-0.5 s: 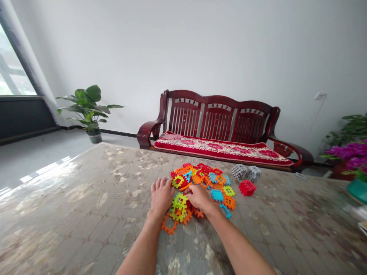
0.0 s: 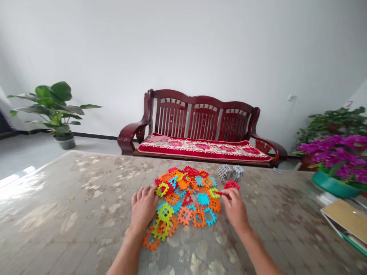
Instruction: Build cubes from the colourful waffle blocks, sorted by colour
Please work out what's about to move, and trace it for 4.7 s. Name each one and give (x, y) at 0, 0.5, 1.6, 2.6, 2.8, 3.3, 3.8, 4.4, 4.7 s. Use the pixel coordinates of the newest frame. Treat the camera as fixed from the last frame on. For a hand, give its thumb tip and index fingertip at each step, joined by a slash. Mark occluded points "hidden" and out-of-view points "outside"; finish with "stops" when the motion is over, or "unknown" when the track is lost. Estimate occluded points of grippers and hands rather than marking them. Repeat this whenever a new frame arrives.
solid red waffle block: (221, 193) (225, 204) (233, 194) (230, 185) stops
solid red waffle block: hidden hidden hidden hidden hidden hidden (172, 185) (206, 193) (204, 193)
right hand: (223, 197)/(219, 195) (226, 210)/(223, 195) (231, 200)/(232, 193) (229, 187)/(233, 180) (229, 188)/(234, 179) (195, 190)/(189, 186) (172, 189)/(166, 188) (211, 191)/(203, 184) (212, 196)/(209, 186)

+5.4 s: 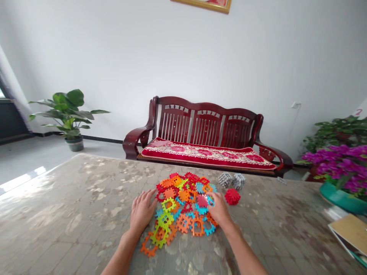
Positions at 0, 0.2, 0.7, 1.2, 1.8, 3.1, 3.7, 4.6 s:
solid red waffle block: (202, 201) (197, 200) (189, 195) (193, 199) (233, 193) stops
red waffle block: hidden hidden hidden hidden hidden (204, 182) (210, 192) (218, 190)
left hand: (154, 199)/(155, 191) (165, 196)/(165, 187) (195, 191)/(191, 198) (197, 198)/(195, 200) (142, 192)/(140, 185) (146, 194)/(146, 187) stops
right hand: (212, 206)/(206, 195) (206, 203)/(203, 194) (200, 194)/(198, 189) (192, 206)/(186, 192) (230, 192)/(237, 185) (205, 186)/(201, 179) (212, 191)/(209, 183) (217, 193)/(218, 182)

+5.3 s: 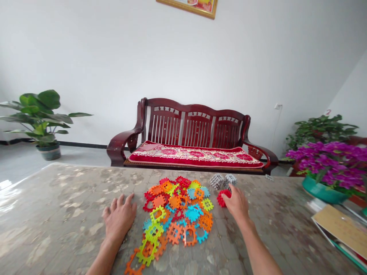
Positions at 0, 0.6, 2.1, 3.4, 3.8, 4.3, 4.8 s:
red waffle block with opening: hidden (186, 184) (208, 202) (223, 193) (226, 195) stops
red waffle block with opening: hidden hidden (202, 205) (202, 205) (202, 203) (207, 202) (204, 213)
right hand: (225, 193)/(229, 185) (188, 186)/(188, 177) (208, 207)/(206, 193) (218, 194)/(219, 186) (199, 208)/(197, 197) (205, 202)/(202, 195) (203, 217)/(203, 200)

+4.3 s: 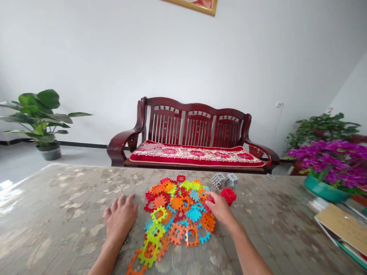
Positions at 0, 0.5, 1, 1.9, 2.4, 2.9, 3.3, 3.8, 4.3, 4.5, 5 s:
red waffle block with opening: (209, 202) (206, 213) (208, 207) (227, 193) (228, 193) (228, 193) (228, 193) (228, 193) (228, 193) (228, 193) hidden
red window waffle block: (181, 178) (181, 178) (181, 178) (181, 178) (181, 178) (181, 178) (181, 178) (192, 195) (190, 197) (189, 196) (224, 187)
right hand: (207, 202)/(203, 194) (205, 217)/(204, 200) (210, 212)/(207, 199) (229, 193)/(230, 185) (205, 189)/(202, 181) (181, 181)/(181, 175) (182, 181)/(182, 177) (201, 197)/(191, 192) (191, 202)/(190, 191) (191, 201)/(189, 190) (223, 191)/(225, 181)

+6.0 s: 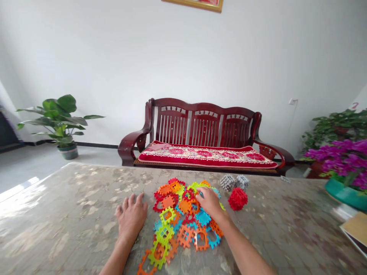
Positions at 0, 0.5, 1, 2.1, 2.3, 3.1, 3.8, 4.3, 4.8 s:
red waffle block with opening: (190, 196) (194, 193) (214, 207) (240, 192) stops
right hand: (198, 196)/(195, 191) (197, 195)/(192, 190) (216, 211)/(212, 202) (243, 195)/(244, 185) (242, 195)/(244, 185) (175, 200)/(173, 191) (172, 206)/(173, 202) (167, 208)/(166, 202) (177, 201)/(174, 201)

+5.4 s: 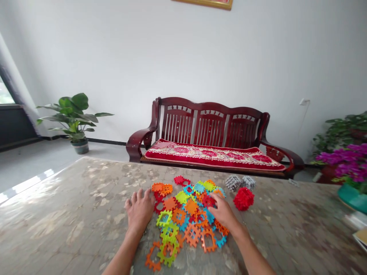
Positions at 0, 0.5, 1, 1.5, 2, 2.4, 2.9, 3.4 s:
red waffle block with opening: (209, 202) (223, 192) (246, 191) (242, 194) stops
right hand: (212, 208)/(207, 194) (223, 198)/(222, 187) (247, 193)/(248, 185) (239, 194)/(237, 186) (190, 207)/(183, 203) (179, 206)/(171, 198) (180, 207)/(172, 203) (189, 198)/(182, 197)

